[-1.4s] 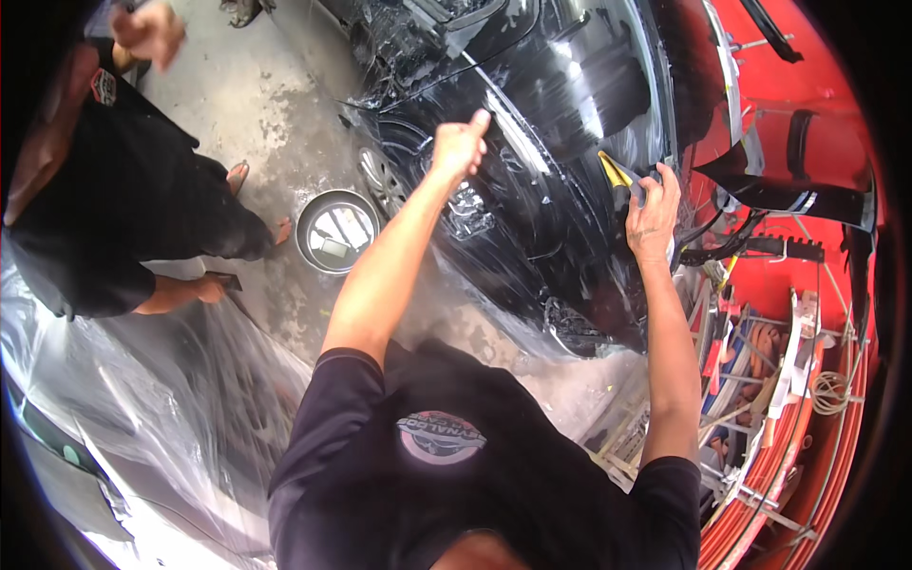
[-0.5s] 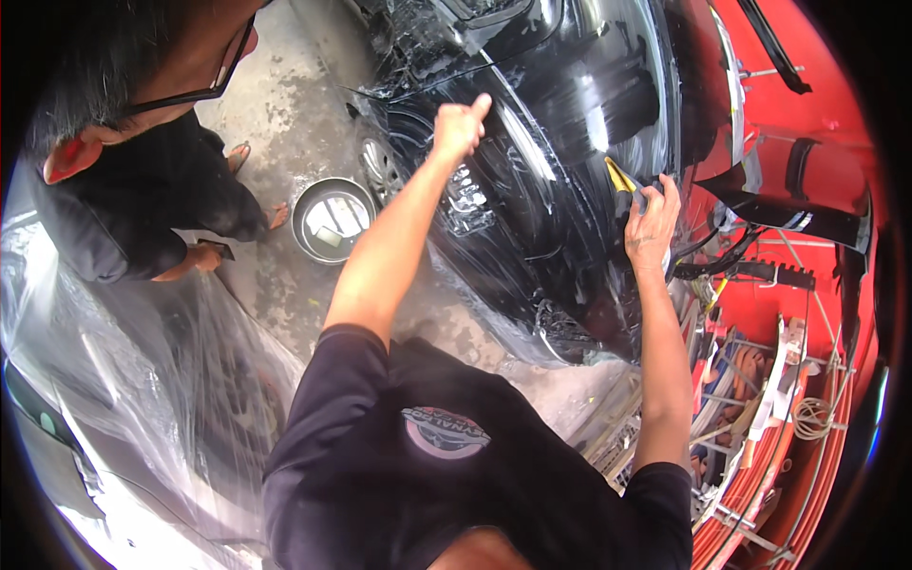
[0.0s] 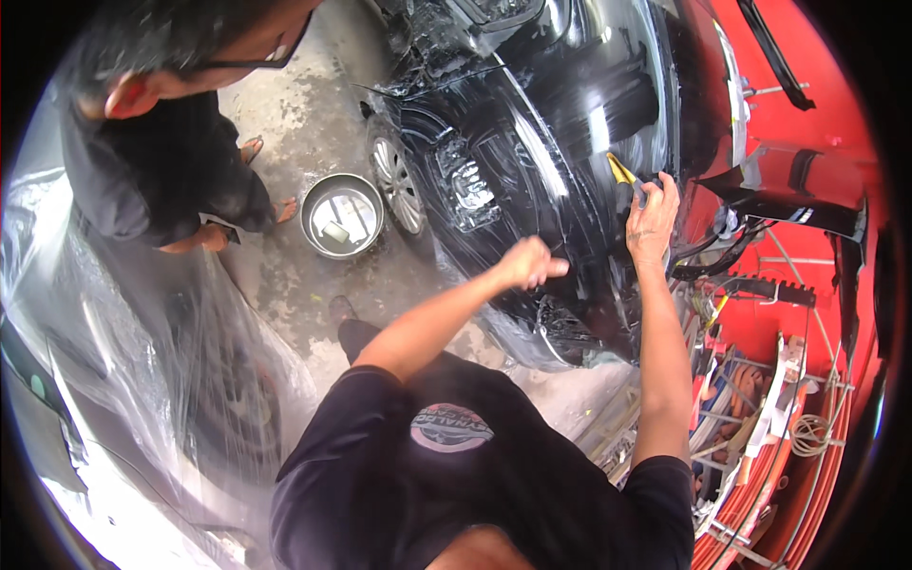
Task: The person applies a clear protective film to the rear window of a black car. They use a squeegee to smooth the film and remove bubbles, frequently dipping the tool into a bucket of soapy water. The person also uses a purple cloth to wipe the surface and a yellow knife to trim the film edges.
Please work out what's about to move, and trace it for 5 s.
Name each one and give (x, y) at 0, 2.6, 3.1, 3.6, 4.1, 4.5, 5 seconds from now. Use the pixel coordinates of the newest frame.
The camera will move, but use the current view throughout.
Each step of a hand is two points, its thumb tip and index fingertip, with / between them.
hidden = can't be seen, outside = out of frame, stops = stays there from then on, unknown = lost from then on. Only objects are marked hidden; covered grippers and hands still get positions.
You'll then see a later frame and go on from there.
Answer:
yellow pad wrapped in grey sandpaper: (626, 175) (345, 238) hidden hidden hidden hidden hidden
left hand: (566, 266)/(540, 280) (345, 243)/(345, 233) (501, 232)/(492, 208) (628, 152)/(637, 120) (632, 54)/(640, 33) outside outside

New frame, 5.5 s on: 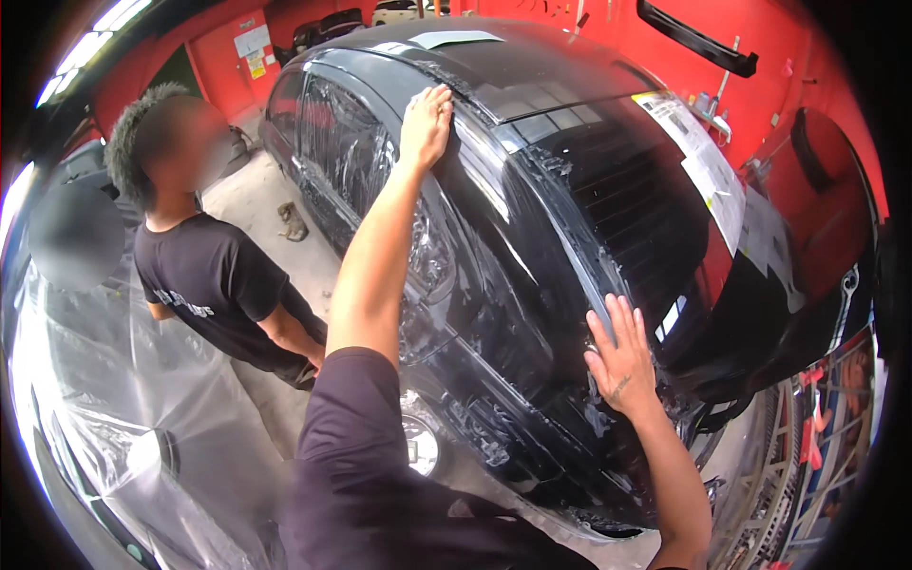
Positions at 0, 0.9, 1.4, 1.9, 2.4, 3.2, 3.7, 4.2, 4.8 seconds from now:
yellow pad wrapped in grey sandpaper: hidden hidden hidden hidden hidden (409, 129) (417, 130) (435, 139) (500, 198)
left hand: (456, 109)/(455, 93) (460, 123)/(464, 107) (472, 116)/(476, 100) (477, 139)/(471, 116) (463, 151)/(451, 129) (435, 126)/(420, 110) (439, 126)/(425, 114) (454, 146)/(443, 125) (511, 204)/(514, 177)

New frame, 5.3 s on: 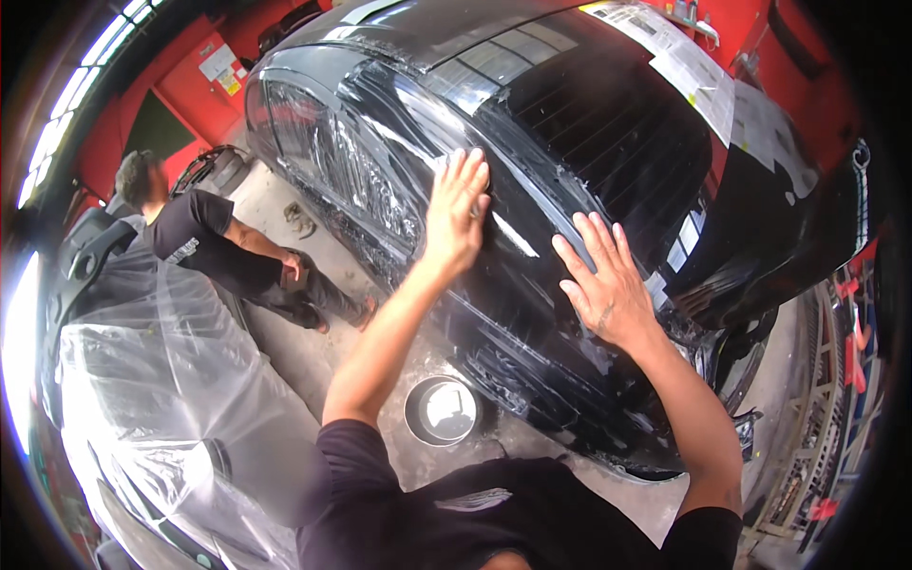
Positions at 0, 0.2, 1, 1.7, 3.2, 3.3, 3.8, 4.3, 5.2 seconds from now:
yellow pad wrapped in grey sandpaper: (457, 174) (454, 172) (442, 166) (359, 99) (406, 119) (383, 102) hidden hidden hidden
left hand: (479, 184)/(481, 153) (405, 95)/(400, 73) (457, 173)/(455, 143) (385, 102)/(376, 84) (423, 119)/(420, 100) (401, 105)/(403, 90) (377, 82)/(375, 68) (368, 76)/(370, 68) (376, 67)/(377, 62)

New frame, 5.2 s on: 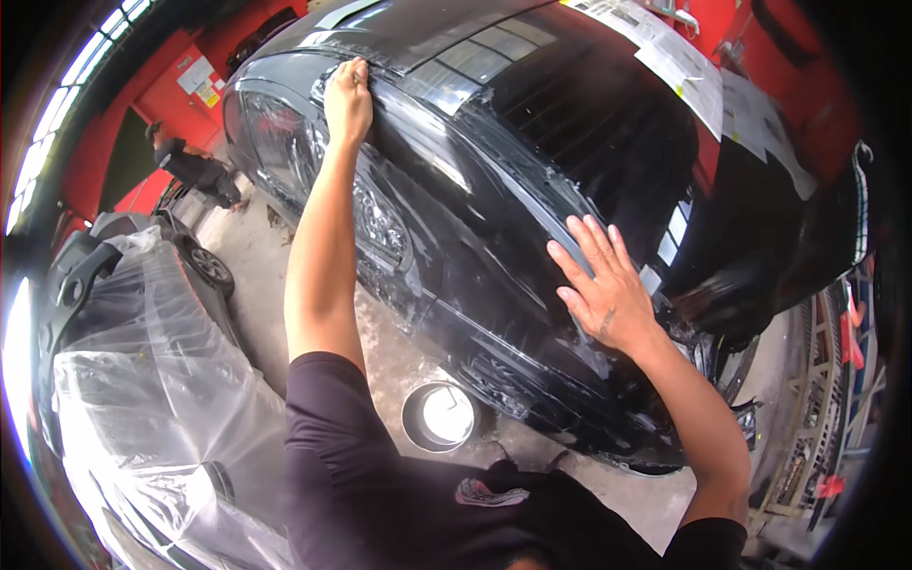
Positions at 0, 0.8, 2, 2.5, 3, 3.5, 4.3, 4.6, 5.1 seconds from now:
yellow pad wrapped in grey sandpaper: hidden (473, 202) (375, 116) (442, 156) (472, 204) (461, 194) (548, 371) (483, 420) (488, 452)
left hand: (371, 68)/(371, 63) (489, 220)/(488, 189) (412, 125)/(403, 104) (475, 177)/(469, 150) (507, 226)/(494, 195) (504, 214)/(482, 185) (552, 392)/(559, 368) (461, 408)/(483, 400) (479, 453)/(477, 447)
right hand: (568, 288)/(556, 242) (574, 284)/(564, 239) (576, 280)/(564, 236) (586, 268)/(580, 227) (580, 271)/(574, 232) (577, 272)/(569, 231) (573, 274)/(566, 232) (515, 416)/(524, 378) (502, 456)/(514, 459)

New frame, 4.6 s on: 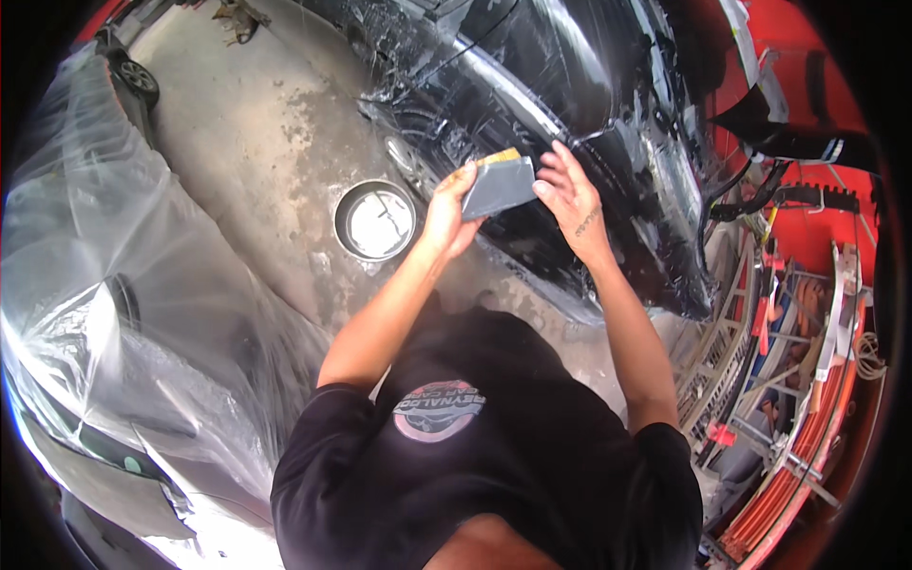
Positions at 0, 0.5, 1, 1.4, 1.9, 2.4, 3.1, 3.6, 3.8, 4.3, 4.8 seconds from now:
yellow pad wrapped in grey sandpaper: (497, 184) (482, 233) (490, 278) (510, 286) (456, 283) (359, 230) (357, 153) (343, 125) (349, 95) outside outside
left hand: (475, 163)/(500, 162) (473, 233)/(467, 228) (468, 254)/(468, 259) (488, 280)/(476, 255) (431, 267)/(426, 263) (334, 220)/(336, 211) (306, 170)/(306, 164) (334, 121)/(338, 117) (339, 86)/(344, 84) outside outside
right hand: (542, 183)/(553, 148) (501, 239)/(510, 247) (501, 286)/(499, 271) (525, 289)/(520, 277) (466, 288)/(458, 267) (366, 225)/(366, 204) (354, 156)/(353, 135) (335, 114)/(339, 101) (352, 87)/(360, 80) outside outside

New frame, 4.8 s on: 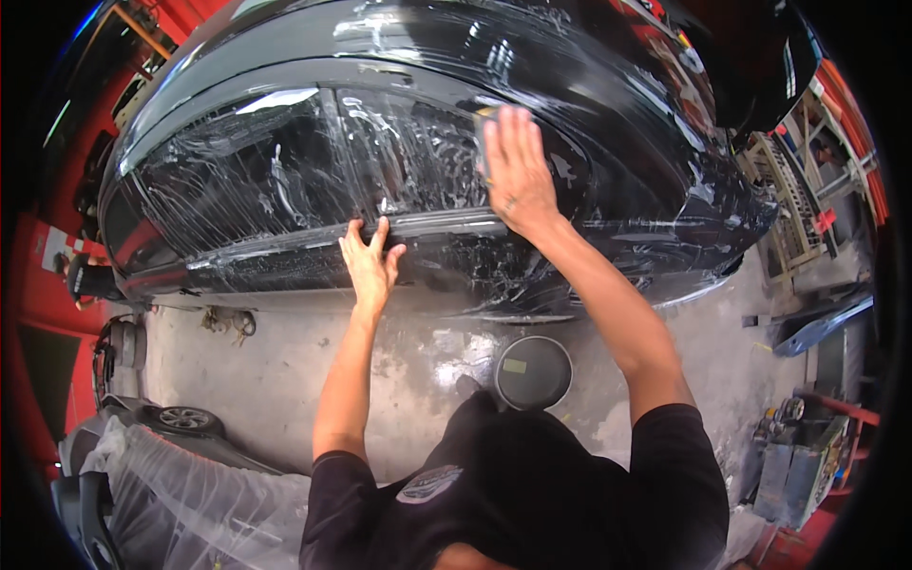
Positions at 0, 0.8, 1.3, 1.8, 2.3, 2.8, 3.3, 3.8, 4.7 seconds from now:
yellow pad wrapped in grey sandpaper: (497, 135) (479, 129) (375, 102) (368, 93) (493, 135) (554, 178) (528, 148) (518, 232) (466, 296)
left hand: (401, 247)/(384, 218) (404, 247)/(389, 218) (405, 250)/(395, 220) (399, 251)/(389, 225) (387, 251)/(382, 224) (384, 251)/(381, 225) (384, 249)/(384, 222) (400, 276)/(402, 256) (340, 112)/(337, 78)
right hand: (487, 166)/(491, 125) (470, 159)/(470, 116) (383, 133)/(382, 89) (383, 128)/(379, 85) (473, 161)/(497, 123) (534, 177)/(554, 146) (506, 171)/(537, 139) (493, 238)/(525, 219) (475, 296)/(473, 285)

